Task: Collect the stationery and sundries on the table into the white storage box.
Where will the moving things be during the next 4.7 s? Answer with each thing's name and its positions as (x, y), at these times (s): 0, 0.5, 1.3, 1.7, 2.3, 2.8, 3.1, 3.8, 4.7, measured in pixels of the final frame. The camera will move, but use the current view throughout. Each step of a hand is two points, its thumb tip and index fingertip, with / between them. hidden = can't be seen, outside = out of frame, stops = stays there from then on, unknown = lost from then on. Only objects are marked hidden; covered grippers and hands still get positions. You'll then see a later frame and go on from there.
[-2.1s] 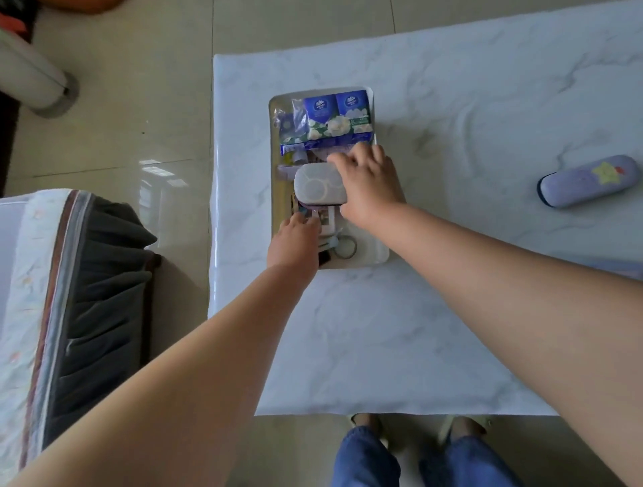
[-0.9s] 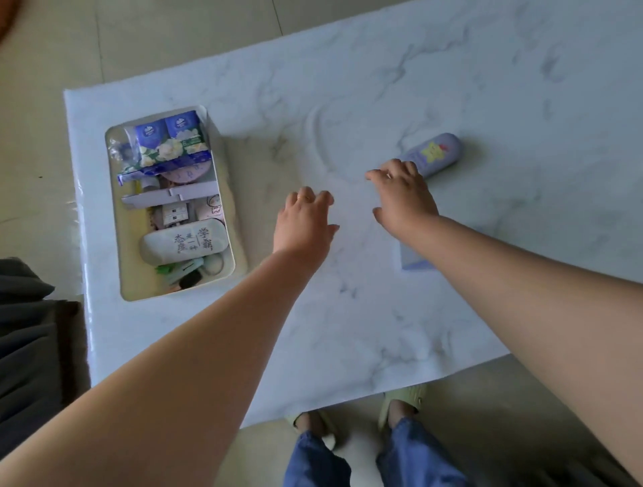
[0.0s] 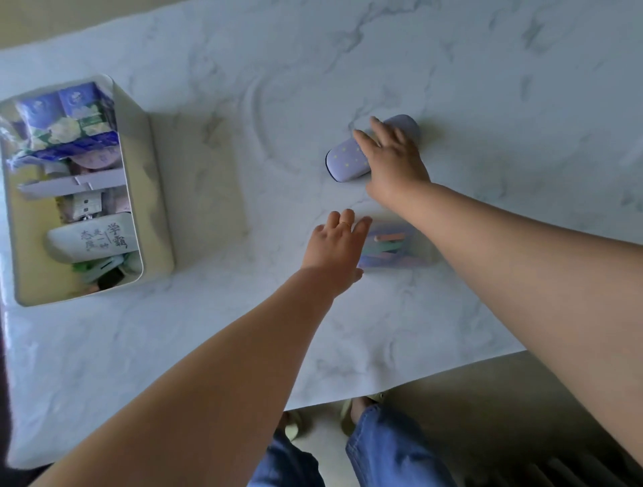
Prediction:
white storage box: (80, 191) (80, 191) (80, 191) (80, 191) (94, 189) (78, 151) (26, 83) outside outside
purple glasses case with star: (370, 149) (351, 173) (101, 160) (115, 190) (131, 183) stops
clear box of pastel stationery: (390, 246) (305, 247) (57, 258) (90, 266) (112, 265) (100, 227) outside stops
left hand: (361, 266)/(366, 212) (287, 272)/(286, 220) (61, 286)/(36, 225) (81, 286)/(63, 226) (107, 297)/(95, 233) (63, 245)/(62, 190) outside (11, 126)/(6, 111) (164, 243)/(135, 179)
right hand: (381, 169)/(361, 125) (353, 193)/(356, 158) (61, 195)/(57, 139) (62, 221)/(53, 176) (130, 176)/(158, 178) (136, 153)/(157, 144) (89, 136)/(96, 138) (52, 132)/(36, 129) (175, 197)/(226, 159)

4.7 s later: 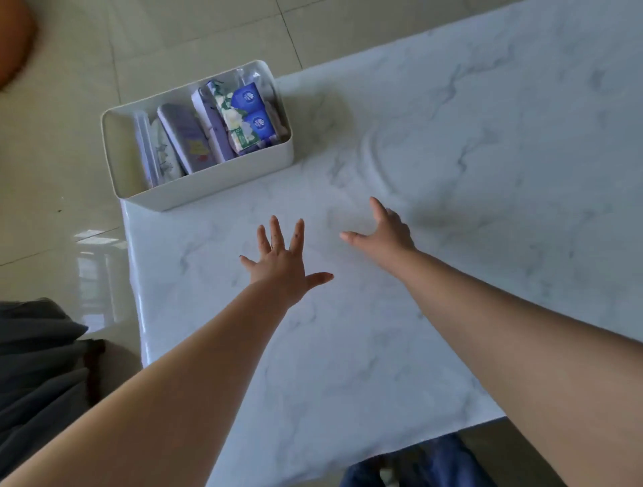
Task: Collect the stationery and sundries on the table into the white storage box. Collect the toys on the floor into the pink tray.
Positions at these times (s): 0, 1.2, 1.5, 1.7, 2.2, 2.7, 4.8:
left hand: (332, 272)/(299, 217) outside outside outside outside outside unknown
right hand: (341, 231)/(375, 196) outside outside outside outside outside outside

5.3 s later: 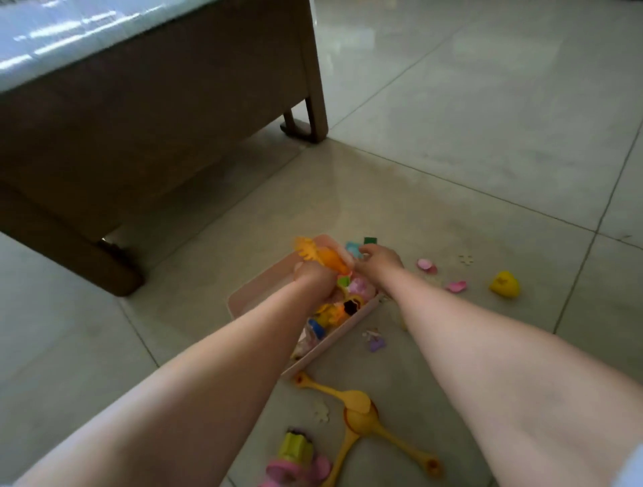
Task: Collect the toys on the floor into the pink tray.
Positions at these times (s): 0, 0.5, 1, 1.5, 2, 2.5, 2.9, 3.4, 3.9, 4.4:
pale pink toy knife: (340, 251) (344, 259) (348, 267) stops
cream puzzle piece: hidden hidden hidden hidden (435, 284) (435, 284) (434, 280) (436, 286) (411, 259) hidden
right hand: (353, 256)/(358, 251) (432, 273)/(423, 262) (471, 286)/(462, 283) (442, 274)/(435, 270) (375, 249)/(372, 245) (440, 284)/(442, 272) (428, 280)/(437, 274) (428, 288)/(435, 280) (405, 258)/(408, 255) (424, 282)/(412, 277)

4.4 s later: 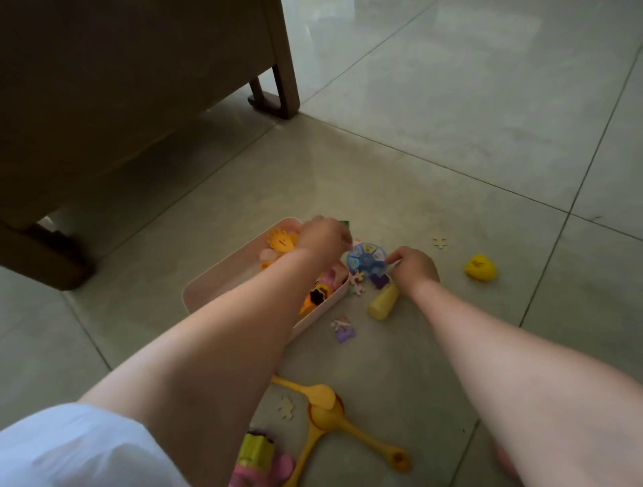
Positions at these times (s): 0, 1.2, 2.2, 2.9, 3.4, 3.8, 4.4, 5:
pale yellow toy bottle: (384, 301) (384, 301) (378, 305) (354, 259) (313, 274) (278, 287) stops
dark purple block: (380, 280) (353, 262) hidden hidden hidden hidden hidden hidden
light purple block: (346, 334) (346, 334) (346, 334) (346, 334) (346, 334) (348, 334) (352, 334) (358, 344)
small orange stick: (414, 380) (414, 380) (414, 380) (414, 380) (414, 380) (414, 380) (405, 362) (389, 325)
left hand: (347, 243)/(348, 241) (337, 253)/(325, 252) (352, 289)/(352, 279) (313, 247)/(316, 243) (275, 262)/(277, 258) (347, 322)/(354, 306) (351, 326)/(345, 304) (348, 339)/(357, 314)
right hand: (396, 268)/(384, 263) (357, 261)/(354, 253) (382, 310)/(382, 292) (349, 259)/(353, 265) (333, 276)/(335, 277) (396, 339)/(393, 329) (403, 365)/(407, 353) (387, 322)/(392, 318)

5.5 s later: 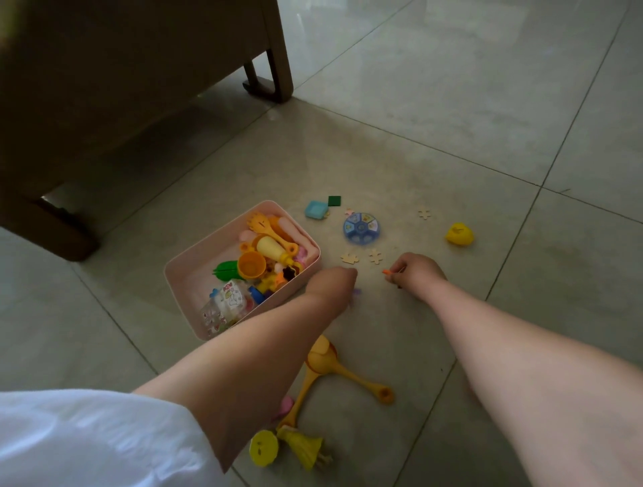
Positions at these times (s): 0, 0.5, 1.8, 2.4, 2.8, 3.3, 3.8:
patterned puzzle piece: (330, 289) (330, 289) (333, 278) (250, 260) hidden hidden hidden
yellow toy spatula: (320, 345) (320, 345) (320, 345) (320, 345) (320, 345) (296, 338) (304, 320)
left hand: (348, 286)/(347, 278) (232, 255)/(222, 242) (336, 282)/(336, 275) (251, 259)/(253, 254) (231, 261)/(235, 256) (274, 348)/(246, 351) (274, 386)/(251, 388)
right hand: (384, 273)/(391, 276) (288, 244)/(287, 243) (354, 261)/(361, 245) (340, 252)/(341, 246) (267, 236)/(269, 240) (290, 341)/(305, 332) (304, 332)/(315, 322)

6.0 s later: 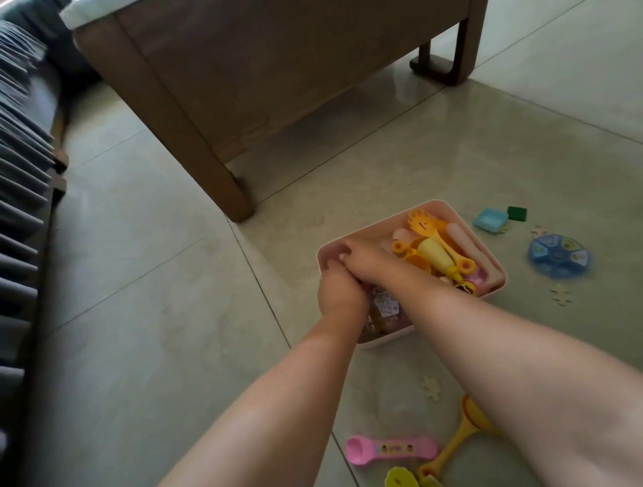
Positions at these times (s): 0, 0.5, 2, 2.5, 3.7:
left hand: (344, 270)/(341, 262) (342, 271)/(335, 251) (376, 264)/(385, 271) (356, 288)/(360, 287) (497, 232)/(489, 221)
right hand: (342, 252)/(338, 248) (340, 274)/(345, 267) (336, 268)/(347, 243) (345, 259)/(350, 253) (522, 231)/(516, 216)

